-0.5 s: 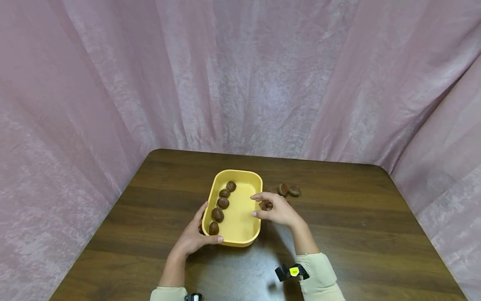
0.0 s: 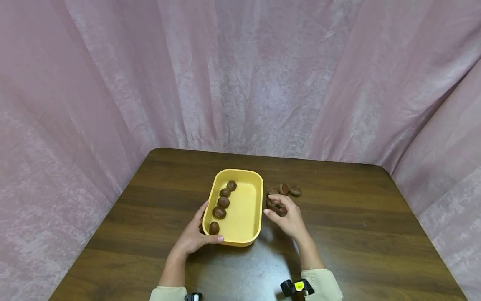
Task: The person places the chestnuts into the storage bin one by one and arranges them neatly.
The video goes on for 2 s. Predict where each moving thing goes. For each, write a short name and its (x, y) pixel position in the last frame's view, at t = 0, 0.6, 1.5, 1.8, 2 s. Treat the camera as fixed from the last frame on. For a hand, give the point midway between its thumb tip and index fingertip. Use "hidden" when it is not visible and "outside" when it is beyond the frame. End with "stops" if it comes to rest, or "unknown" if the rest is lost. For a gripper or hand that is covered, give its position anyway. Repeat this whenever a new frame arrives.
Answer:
brown chestnut: hidden (275, 212) (275, 209) (274, 197) (271, 191)
right hand: (265, 203) (273, 207) (271, 207) (269, 195) (265, 189)

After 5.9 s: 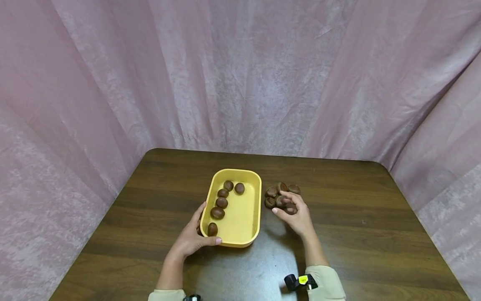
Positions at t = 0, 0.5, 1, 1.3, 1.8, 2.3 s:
brown chestnut: (282, 201) (282, 201) (281, 201) (283, 202) (274, 197) (260, 194)
right hand: (275, 200) (280, 198) (277, 200) (279, 202) (270, 198) (256, 195)

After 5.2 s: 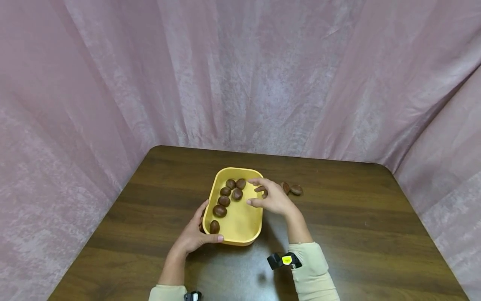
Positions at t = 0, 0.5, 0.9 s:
right hand: (245, 191) (262, 195) (269, 194)

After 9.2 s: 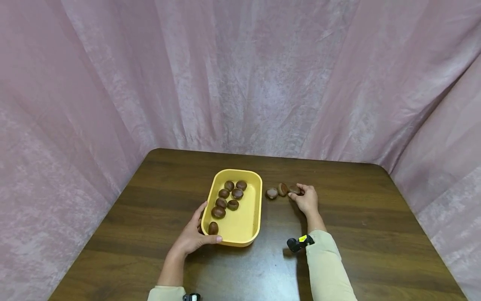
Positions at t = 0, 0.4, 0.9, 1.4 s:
brown chestnut: (295, 190) (296, 191) (286, 189) (269, 189)
right hand: (292, 189) (292, 188) (281, 189) (264, 190)

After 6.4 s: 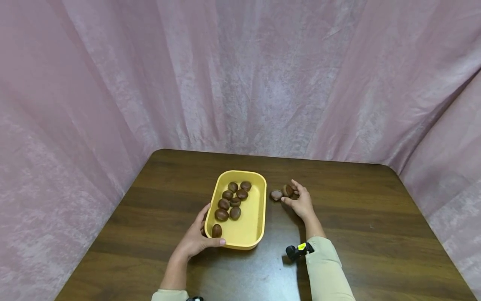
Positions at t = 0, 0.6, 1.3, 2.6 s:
brown chestnut: (287, 191) (288, 194) (285, 200) (240, 214)
right hand: (285, 188) (285, 193) (280, 202) (240, 215)

